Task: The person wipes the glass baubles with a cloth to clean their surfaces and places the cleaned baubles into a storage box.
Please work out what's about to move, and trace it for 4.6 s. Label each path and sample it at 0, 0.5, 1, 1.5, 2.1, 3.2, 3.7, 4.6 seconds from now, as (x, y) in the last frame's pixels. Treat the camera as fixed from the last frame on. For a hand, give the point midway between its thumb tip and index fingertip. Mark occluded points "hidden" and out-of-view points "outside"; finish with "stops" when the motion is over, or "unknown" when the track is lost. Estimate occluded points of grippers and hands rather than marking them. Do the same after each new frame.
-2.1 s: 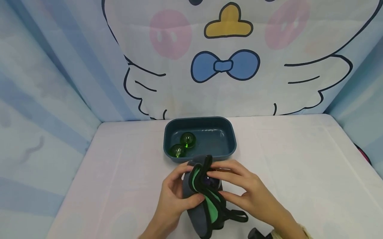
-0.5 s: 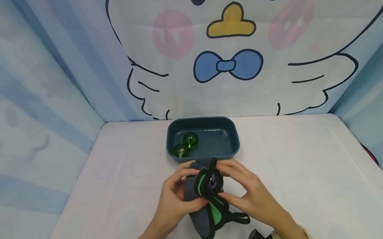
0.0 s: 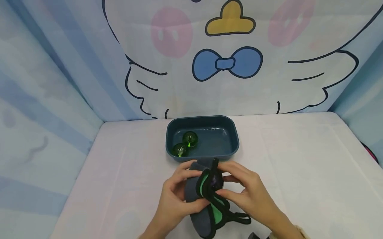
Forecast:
gray and green cleaning cloth: (206, 199) (206, 198) (204, 195) (195, 196) (191, 193) (191, 193) (189, 194) (183, 195)
purple glass bauble: (214, 180) (215, 178) (215, 174) (213, 163) (215, 150) (211, 147) (210, 148) (206, 148)
left hand: (207, 184) (208, 181) (206, 178) (194, 178) (188, 174) (187, 175) (181, 178) (160, 178)
right hand: (215, 178) (215, 173) (217, 170) (216, 161) (215, 148) (208, 143) stops

